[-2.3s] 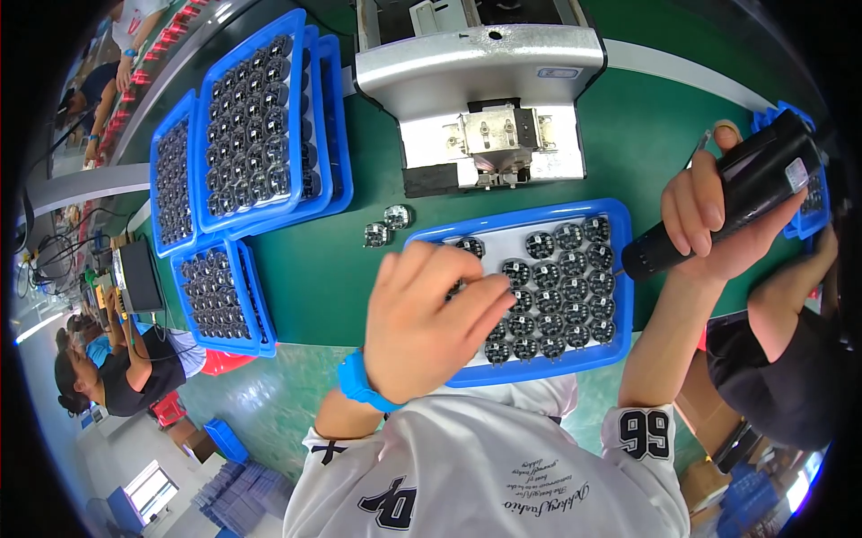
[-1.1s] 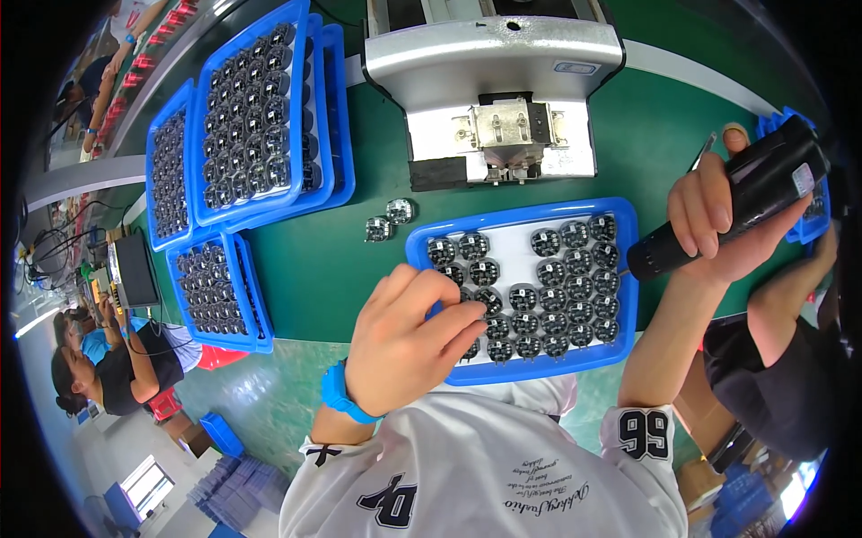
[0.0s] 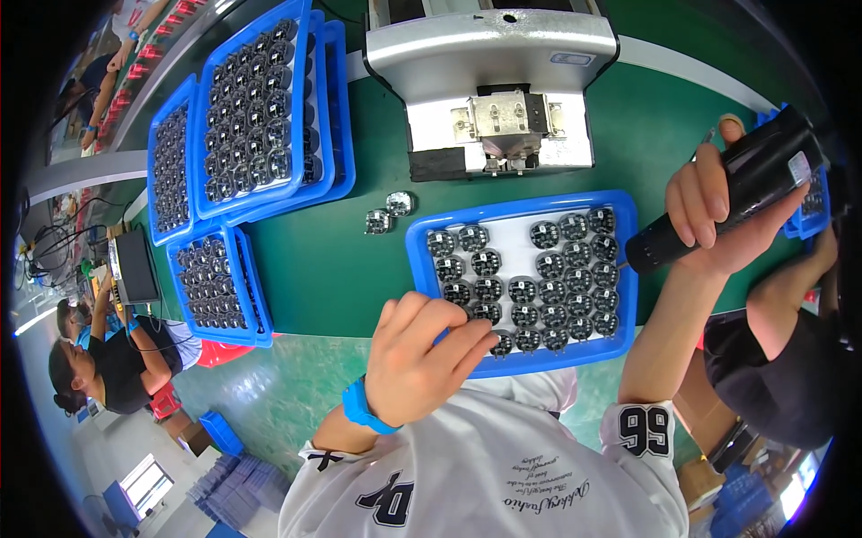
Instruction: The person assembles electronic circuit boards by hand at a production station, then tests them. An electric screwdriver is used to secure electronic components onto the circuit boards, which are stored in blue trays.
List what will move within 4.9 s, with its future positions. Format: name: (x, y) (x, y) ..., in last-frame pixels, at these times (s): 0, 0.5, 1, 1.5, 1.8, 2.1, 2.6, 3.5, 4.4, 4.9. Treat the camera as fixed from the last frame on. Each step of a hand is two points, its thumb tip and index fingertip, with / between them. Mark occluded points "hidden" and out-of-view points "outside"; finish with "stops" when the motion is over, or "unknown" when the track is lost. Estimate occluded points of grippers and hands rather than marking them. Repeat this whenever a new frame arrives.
round black circuit board: (523, 289) (523, 289) (519, 287) (504, 232) stops
round black circuit board: (524, 315) (524, 315) (524, 315) (524, 315) (524, 314) (516, 279) (505, 259) stops
round black circuit board: (527, 339) (527, 339) (527, 339) (527, 339) (527, 339) (527, 339) (527, 339) (508, 285) stops
round black circuit board: (551, 291) (551, 291) (551, 291) (551, 291) (551, 291) (551, 291) (551, 291) (551, 291) (514, 309) (515, 309)
left hand: (483, 347)/(485, 333) (490, 368)/(493, 357) (512, 316)/(517, 301) (494, 263)/(497, 250) (511, 347)/(520, 332) (511, 310)/(519, 301) (501, 285)/(504, 276) (503, 314)/(509, 303) (502, 334)/(514, 326) (532, 345)/(547, 327)
right hand: (803, 195)/(718, 108) (803, 191)/(718, 109) (803, 189)/(709, 100) (803, 194)/(715, 106) (803, 194)/(714, 108) (802, 193)/(710, 105) (800, 185)/(701, 103) stops

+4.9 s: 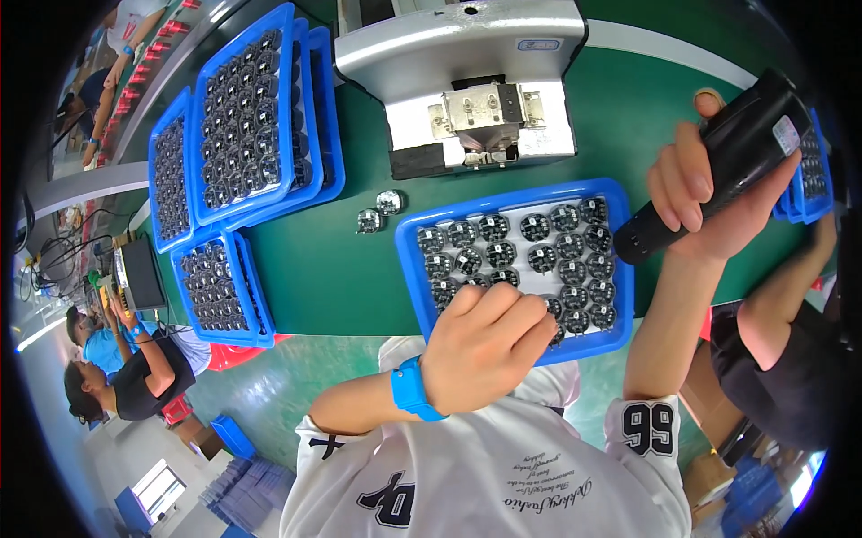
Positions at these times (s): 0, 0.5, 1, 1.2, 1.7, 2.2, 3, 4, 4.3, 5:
round black circuit board: (548, 307) (516, 326) stops
round black circuit board: (552, 332) (552, 332) (545, 341) (491, 313) (546, 298) (544, 286) (538, 276) stops
round black circuit board: (535, 227) (535, 227) (535, 227) (535, 227) (535, 227) (535, 227) (528, 220) (541, 316) stops
round black circuit board: (574, 296) (574, 296) (574, 296) (574, 296) (574, 296) (574, 296) (574, 296) (574, 296) (573, 296) (524, 221)
left hand: (531, 340)/(544, 322) (502, 355)/(514, 342) (527, 366)/(539, 354) (481, 336)/(487, 327) (531, 321)/(545, 311) (529, 311)/(544, 302) (521, 243)/(531, 229) (529, 344)/(544, 334) (555, 332)/(568, 311) (508, 248)/(519, 237)
right hand: (797, 164)/(687, 79) (794, 162)/(685, 76) (795, 162)/(684, 76) (797, 163)/(683, 75) (794, 158)/(679, 75) (794, 155)/(676, 78) (807, 182)/(710, 82) (804, 175)/(705, 82) (804, 175)/(704, 81) unknown

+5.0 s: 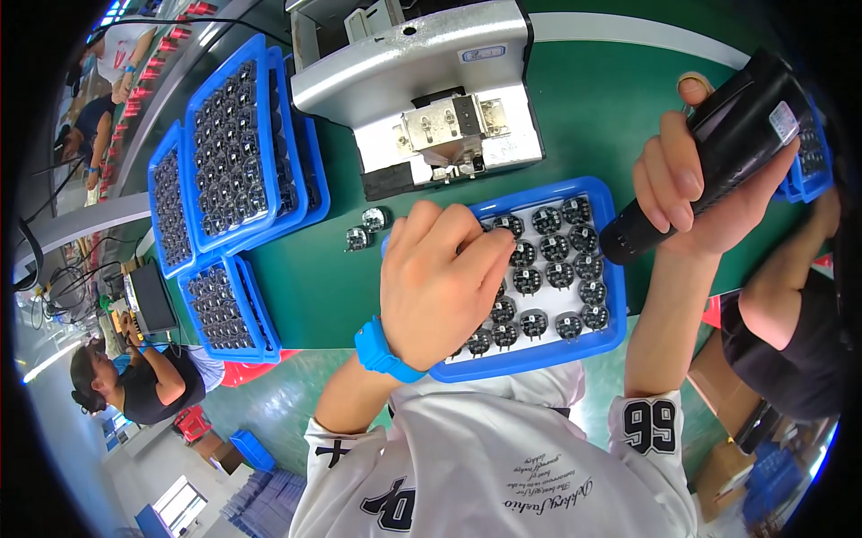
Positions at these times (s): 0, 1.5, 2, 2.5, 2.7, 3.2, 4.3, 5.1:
black electric screwdriver: hidden (701, 148) (703, 148) (703, 149) (721, 162) (738, 180) stops
round black circuit board: (533, 323) (533, 323) (531, 311) (529, 304) (530, 306) (564, 319) stops
round black circuit board: (567, 324) (540, 345) (537, 336) stops
round black circuit board: (545, 219) (545, 219) (545, 219) (545, 219) (545, 219) (545, 219) (560, 295) (561, 290)
left hand: (495, 253)/(504, 242) (526, 371)/(535, 360) (525, 362)/(535, 352) (519, 332)/(528, 316) (516, 334)/(529, 320) (546, 348)/(562, 333) (548, 320)/(560, 305) (556, 244)/(565, 237)

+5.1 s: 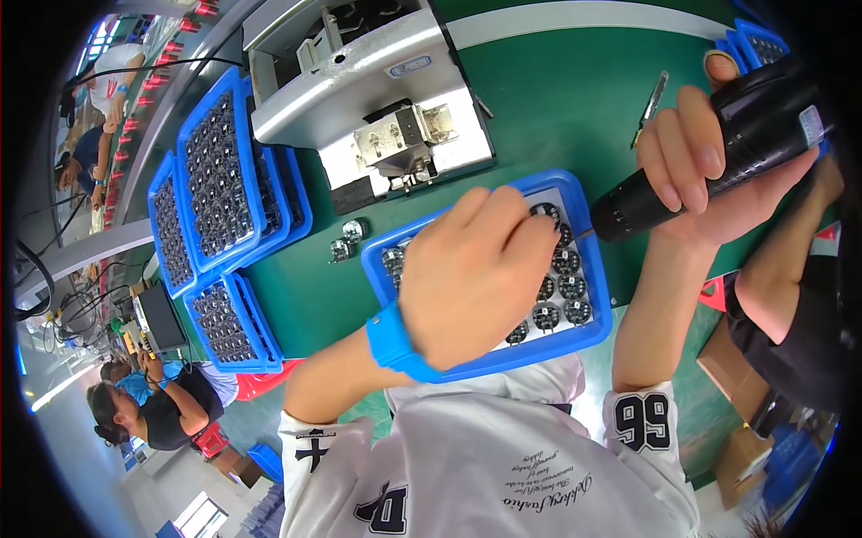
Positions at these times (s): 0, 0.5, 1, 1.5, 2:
round black circuit board: (544, 215) (534, 334) (512, 310) stops
left hand: (530, 241)/(536, 232) (518, 354)/(528, 343) (505, 330)/(515, 319) (521, 319)/(517, 304) (521, 237)/(524, 225)
right hand: (814, 182)/(706, 49) (812, 182)/(697, 42) stops

